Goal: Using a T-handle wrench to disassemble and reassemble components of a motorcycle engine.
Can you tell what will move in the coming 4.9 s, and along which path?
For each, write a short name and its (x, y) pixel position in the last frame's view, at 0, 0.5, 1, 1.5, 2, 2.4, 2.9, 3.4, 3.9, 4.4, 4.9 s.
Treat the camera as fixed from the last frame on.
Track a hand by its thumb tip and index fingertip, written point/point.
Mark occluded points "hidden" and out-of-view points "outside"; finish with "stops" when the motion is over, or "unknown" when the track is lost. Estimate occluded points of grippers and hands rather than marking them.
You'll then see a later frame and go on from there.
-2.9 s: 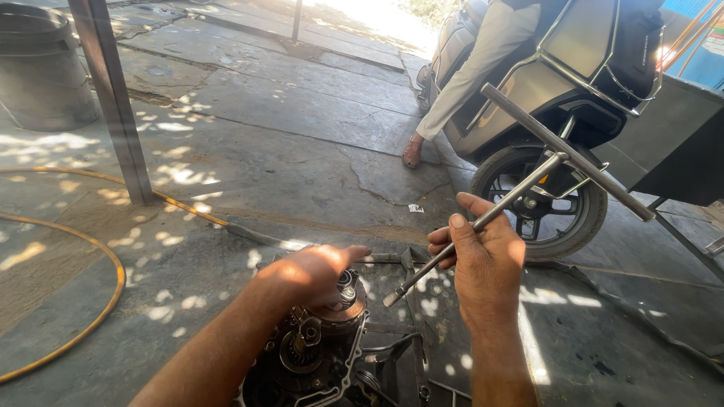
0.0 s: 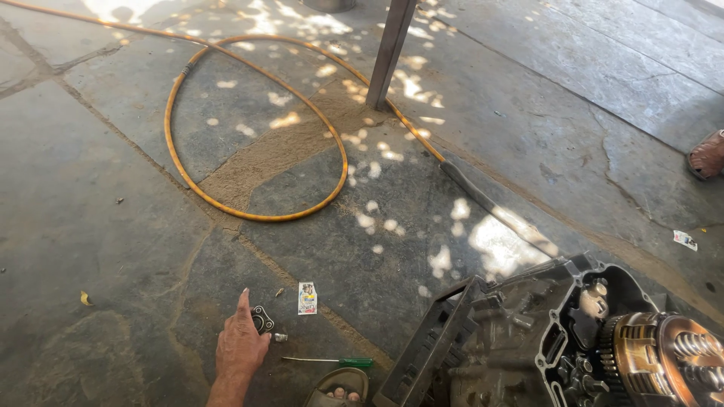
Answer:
clutch coil spring: hidden hidden hidden outside hidden hidden hidden (678, 326) (653, 319) (668, 313) hidden
left hand: (268, 335)/(240, 290) (265, 340)/(230, 287) (211, 257)/(192, 230) (670, 406)/(639, 344) (657, 368)/(670, 334) (629, 363)/(651, 344) (633, 368)/(627, 341) (661, 327)/(638, 325) (629, 308)/(621, 297) (644, 289)/(629, 289) (712, 353)/(675, 310)

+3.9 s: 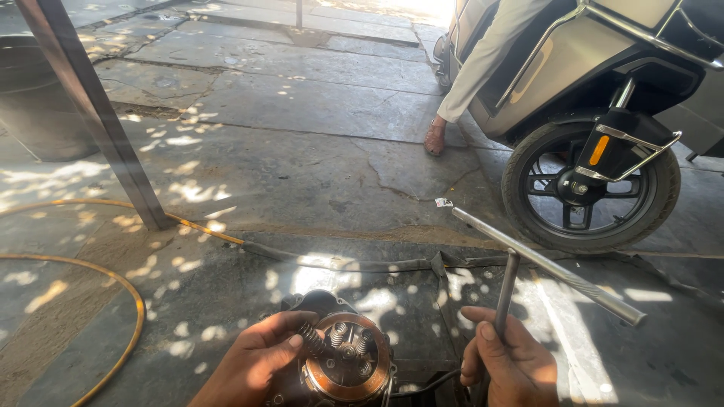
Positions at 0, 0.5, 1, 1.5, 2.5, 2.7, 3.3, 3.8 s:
steel T-handle wrench: (506, 292) (504, 290) (500, 290) (492, 293) (402, 283) (440, 279) (459, 288) (453, 293)
clutch coil spring: (360, 344) (360, 344) (360, 344) (360, 344) (376, 323) (405, 322) (417, 326) (414, 329)
clutch coil spring: (366, 367) (366, 367) (366, 367) (366, 367) (366, 367) (366, 367) (353, 344) (281, 353)
left hand: (300, 335)/(315, 320) (288, 320)/(310, 313) (343, 339)/(331, 314) (308, 318)/(318, 304) (303, 311)/(313, 309) (338, 352)/(336, 331) (366, 361)/(352, 348) (295, 332)/(302, 303)
right hand: (484, 320)/(468, 317) (484, 318)/(466, 315) (481, 319)/(463, 317) (473, 321)/(455, 319) (381, 324)/(384, 315) (408, 312)/(414, 309) (433, 324)/(425, 310) (430, 330)/(423, 320)

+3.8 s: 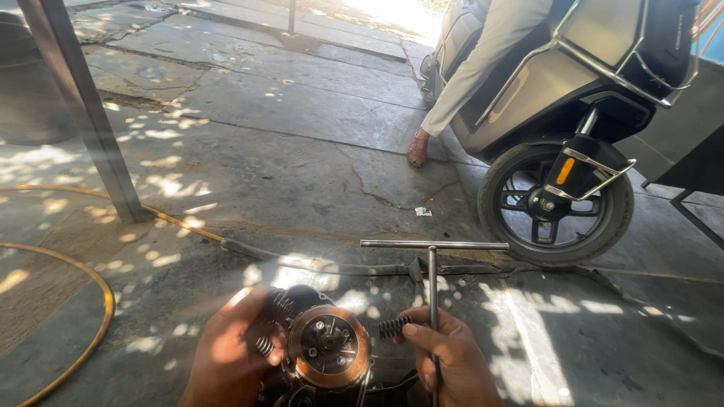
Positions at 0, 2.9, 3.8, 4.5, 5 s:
steel T-handle wrench: (433, 294) (372, 298) (345, 317) (342, 296) (339, 280)
clutch coil spring: (395, 327) (357, 329) hidden hidden (345, 310)
right hand: (411, 328)/(404, 319) (370, 328)/(366, 314) (349, 357)/(345, 327) unknown

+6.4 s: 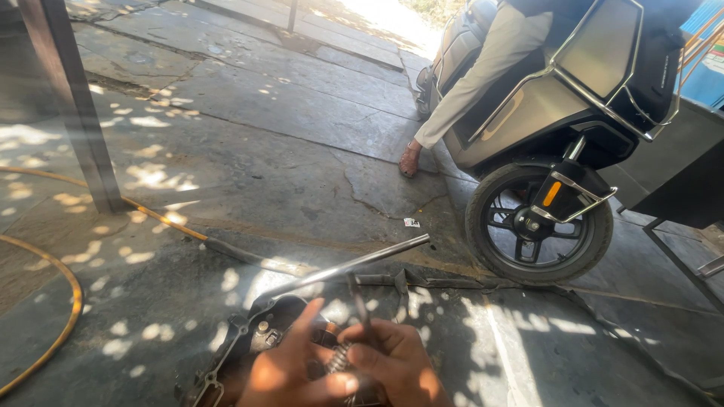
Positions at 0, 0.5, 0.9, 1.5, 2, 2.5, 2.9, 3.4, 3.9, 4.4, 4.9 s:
steel T-handle wrench: (361, 308) (391, 296) (359, 319) (339, 316) (344, 333) (375, 319) (352, 316) (331, 337) (334, 339) (350, 332) (444, 310)
clutch coil spring: (339, 357) (363, 331) (348, 340) hidden hidden (335, 347) (335, 347) hidden hidden hidden hidden
left hand: (346, 384)/(316, 305) (272, 364)/(281, 314) (273, 343)/(253, 315) (293, 368)/(282, 345) (335, 385)/(304, 311) (293, 345)/(276, 318) (278, 341)/(271, 325) (287, 345)/(277, 329) (277, 345)/(267, 331) (253, 327)/(245, 312) (233, 328)/(223, 310)
right hand: (352, 357)/(343, 348) (377, 335)/(370, 320) (357, 348)/(353, 331) (337, 349)/(340, 325) (339, 384)/(322, 357) (349, 370)/(356, 359) (336, 368)/(352, 359) (328, 387)/(329, 361) (334, 386)/(331, 361) (338, 389)/(336, 348) (439, 325)/(426, 317)

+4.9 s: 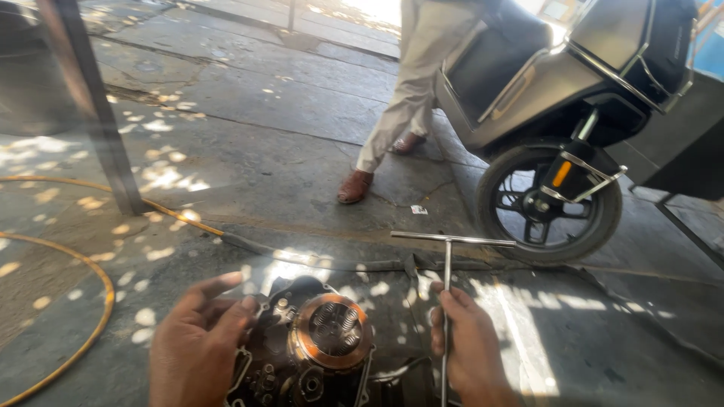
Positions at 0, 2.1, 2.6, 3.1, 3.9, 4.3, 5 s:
steel T-handle wrench: (447, 283) hidden hidden hidden hidden hidden outside
clutch lifter plate with bearing: hidden outside outside outside (348, 288) (353, 290) (356, 280)
left hand: (251, 300)/(241, 285) outside outside outside (358, 322)/(356, 281) (340, 317)/(348, 250) (328, 302)/(344, 243)

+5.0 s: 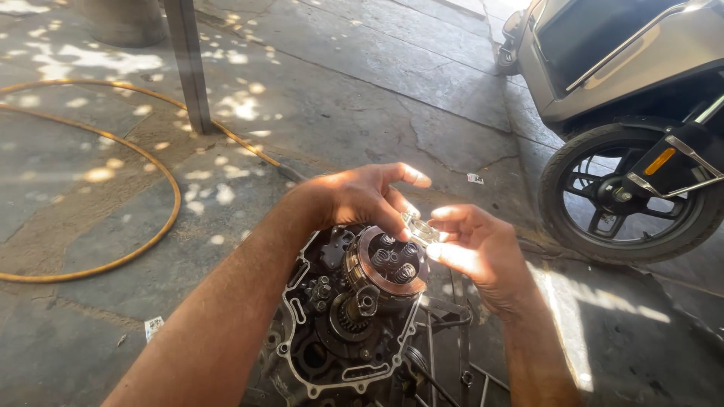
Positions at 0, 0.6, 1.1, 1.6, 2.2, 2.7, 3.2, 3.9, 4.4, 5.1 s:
clutch lifter plate with bearing: (421, 230) (426, 224) (425, 228) (415, 229) (413, 229) (409, 233) (409, 236) (407, 239) (403, 244) (385, 242)
left hand: (400, 240)/(420, 184) (428, 202)/(414, 172) (424, 208)/(414, 191) (391, 216)/(391, 193) (398, 244)/(407, 192) (393, 245)/(403, 200) (391, 251)/(397, 214) (388, 252)/(398, 212) (387, 253)/(401, 245) (382, 269)/(404, 213)
right hand: (434, 253)/(433, 219) (426, 248)/(443, 223) (427, 255)/(444, 223) (421, 256)/(434, 224) (416, 254)/(430, 220) (417, 256)/(428, 222) (413, 260)/(425, 223) (411, 270)/(420, 233) (427, 261)/(417, 230) (423, 244)/(415, 239)

